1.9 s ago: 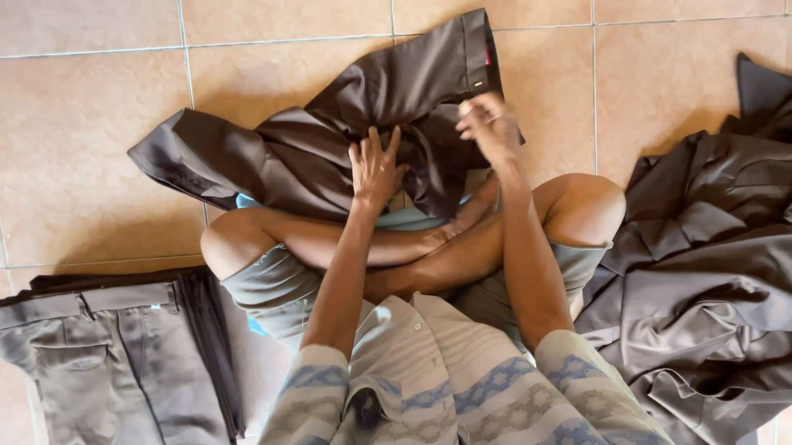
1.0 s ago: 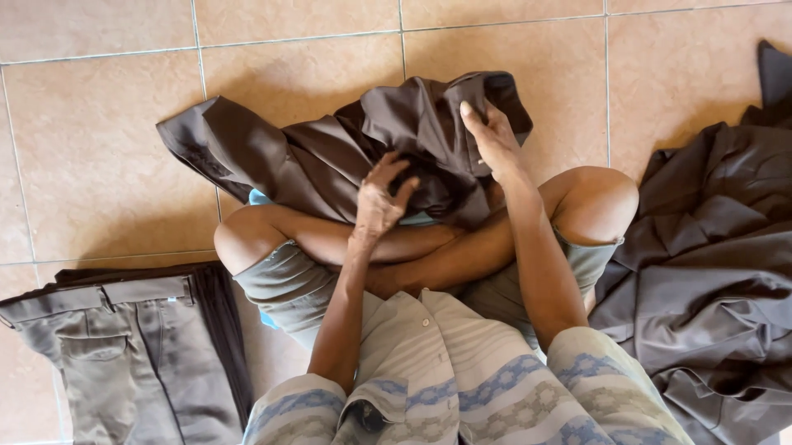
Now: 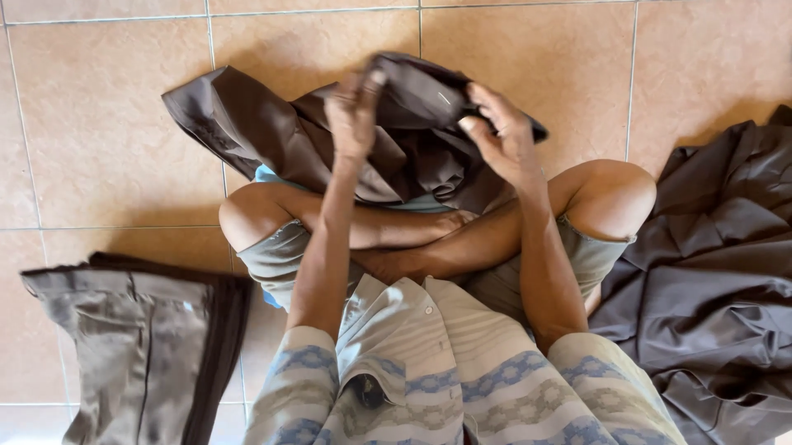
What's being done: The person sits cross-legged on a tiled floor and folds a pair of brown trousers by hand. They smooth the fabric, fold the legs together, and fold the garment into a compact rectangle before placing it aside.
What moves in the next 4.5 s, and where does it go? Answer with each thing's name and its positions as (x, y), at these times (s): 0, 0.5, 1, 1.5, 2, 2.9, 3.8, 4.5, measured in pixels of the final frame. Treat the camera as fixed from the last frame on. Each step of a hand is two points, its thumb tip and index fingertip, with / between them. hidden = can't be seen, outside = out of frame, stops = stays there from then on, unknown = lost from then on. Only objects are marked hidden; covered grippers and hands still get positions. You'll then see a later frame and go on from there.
brown trousers: (371, 133) (356, 121) (376, 129) (355, 122) (343, 124) (400, 84) (406, 66) (426, 77)
left hand: (381, 74)/(377, 58) (274, 62)/(287, 71) (394, 49)/(381, 32) (458, 92)/(464, 69) (462, 113)/(457, 94) (339, 11)/(330, 11) (225, 128)/(222, 143) (232, 128)/(232, 138)
right hand: (467, 120)/(470, 85) (470, 205)/(464, 160) (506, 92)/(531, 132) (476, 127)/(485, 105) (479, 115)/(482, 81) (413, 145)/(419, 149) (550, 131)/(558, 121) (468, 113)/(483, 85)

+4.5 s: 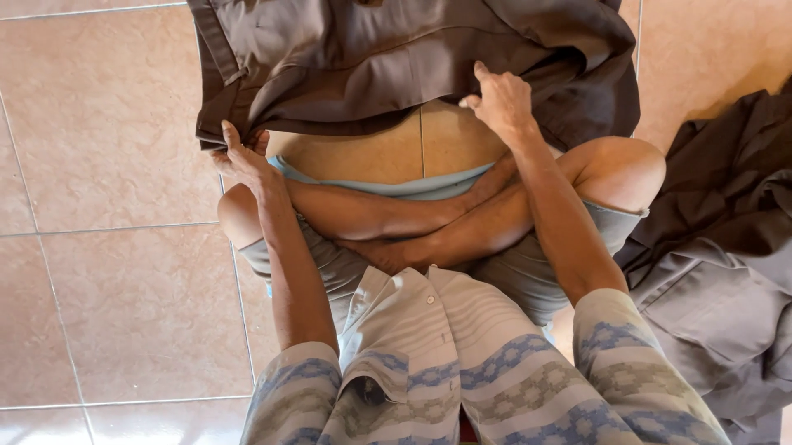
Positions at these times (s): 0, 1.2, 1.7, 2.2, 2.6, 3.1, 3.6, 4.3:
brown trousers: (421, 62) (424, 64) (419, 72) (415, 67) (416, 61) (427, 53) (412, 68) (407, 52)
left hand: (223, 125)/(224, 135) (211, 134)/(217, 150) (210, 133)/(218, 149) (206, 134)/(213, 150) (206, 134)/(213, 149) (414, 120)/(350, 89) (353, 149)/(352, 125) (416, 112)/(418, 78)
right hand: (466, 98)/(481, 68) (569, 113)/(579, 99) (454, 119)/(448, 119) (468, 81)/(467, 84) (491, 77)/(481, 72) (468, 74)/(459, 78) (479, 83)/(469, 82) (445, 98)/(435, 92)

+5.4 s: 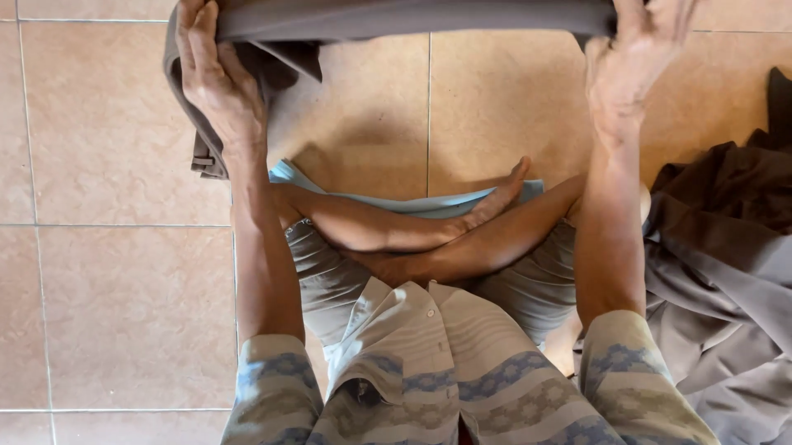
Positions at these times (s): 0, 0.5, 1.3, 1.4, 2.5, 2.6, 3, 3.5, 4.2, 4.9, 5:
brown trousers: (359, 20) (392, 92) (343, 91) (342, 83) (344, 92) (342, 90) (344, 94) (346, 95) (347, 100) (313, 97) (310, 100)
left hand: (211, 39)/(214, 8) (306, 160)/(301, 143) (287, 159)/(277, 132) (291, 161)/(281, 131) (322, 150)/(325, 152) (321, 155)/(325, 156) (324, 150)/(324, 149) (329, 174)/(330, 164) (345, 159)/(347, 161) (372, 178)/(380, 150) (371, 178)/(380, 150)
right hand: (613, 46)/outside (495, 157)/(497, 131) (520, 113)/(537, 104) (529, 116)/(546, 100) (532, 138)/(530, 131) (527, 141)/(522, 136) (527, 126)/(538, 125) (539, 122)/(546, 125) (532, 114)/(546, 117) (453, 77)/(453, 74) (432, 74)/(433, 86)

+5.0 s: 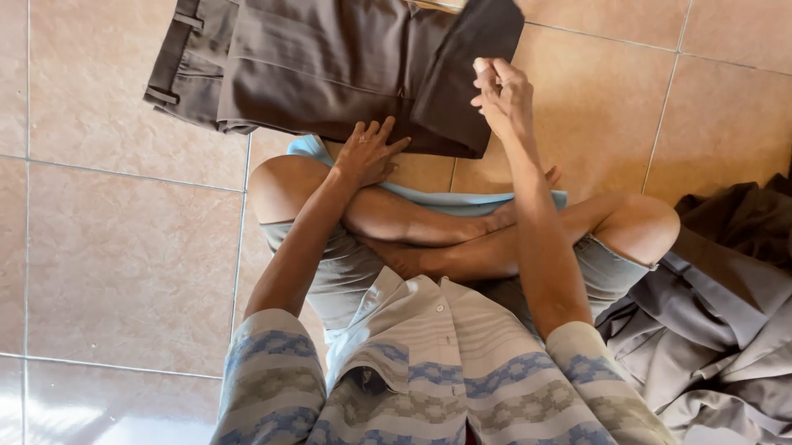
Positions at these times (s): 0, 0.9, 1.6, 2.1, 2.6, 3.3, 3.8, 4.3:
brown trousers: (346, 72) (391, 75) (381, 80) (390, 75) (355, 71) (411, 74) (407, 70) (374, 74)
left hand: (394, 164)/(408, 136) (385, 135)/(374, 105) (475, 159)/(471, 152) (491, 168)/(502, 150) (492, 174)/(506, 157) (451, 125)/(426, 116) (426, 104)/(414, 105) (378, 107)/(367, 105)
right hand: (483, 66)/(481, 79) (553, 99)/(575, 100) (563, 115)/(559, 103) (580, 97)/(574, 77) (532, 94)/(536, 95) (573, 114)/(584, 121) (564, 113)/(579, 121) (532, 109)/(540, 122)

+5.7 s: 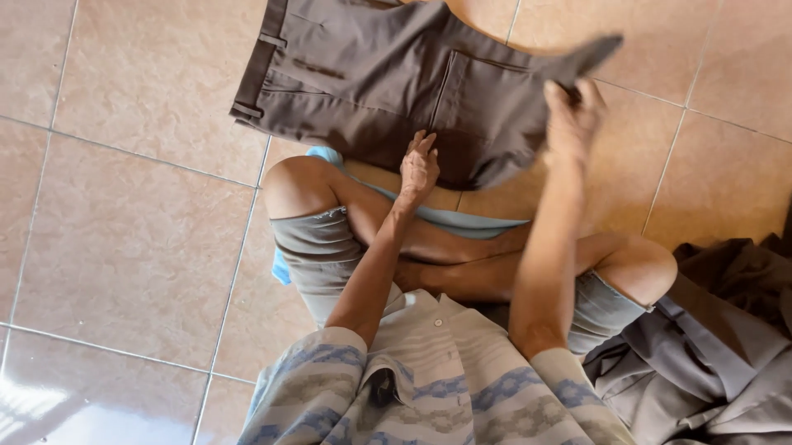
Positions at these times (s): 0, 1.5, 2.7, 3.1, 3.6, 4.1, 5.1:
brown trousers: (408, 89) (415, 103) (438, 105) (439, 109) (443, 108) (429, 90) (451, 89)
left hand: (433, 151)/(434, 135) (390, 113)/(369, 106) (352, 115)/(346, 117) (369, 123)/(357, 95) (372, 129)/(348, 119) (369, 63)/(350, 48) (404, 132)/(401, 125)
right hand: (544, 87)/(555, 88) (499, 146)/(506, 157) (493, 152)/(508, 159) (484, 134)/(519, 114) (480, 127)/(503, 105) (496, 137)/(518, 123) (488, 150)/(499, 154)

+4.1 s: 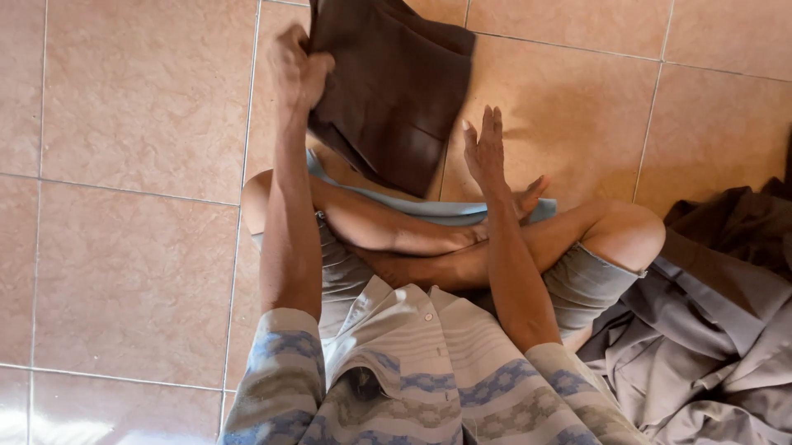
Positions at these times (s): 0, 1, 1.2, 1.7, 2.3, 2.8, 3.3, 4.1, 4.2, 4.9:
brown trousers: (390, 87) (419, 81) (420, 86) (441, 72) (451, 84) (471, 86) (474, 78) stops
left hand: (327, 69)/(305, 57) (379, 131)/(375, 124) (358, 133)/(355, 130) (352, 114)/(339, 117) (393, 138)/(388, 144) (392, 147)/(396, 149) (392, 136)/(385, 132) (402, 135)/(397, 127) (400, 124)/(391, 121) (400, 137)/(387, 126)
right hand: (467, 122)/(489, 105) (465, 136)/(478, 138) (463, 141)/(471, 147) (443, 145)/(470, 128) (438, 148)/(462, 129) (462, 142)/(490, 124) stops

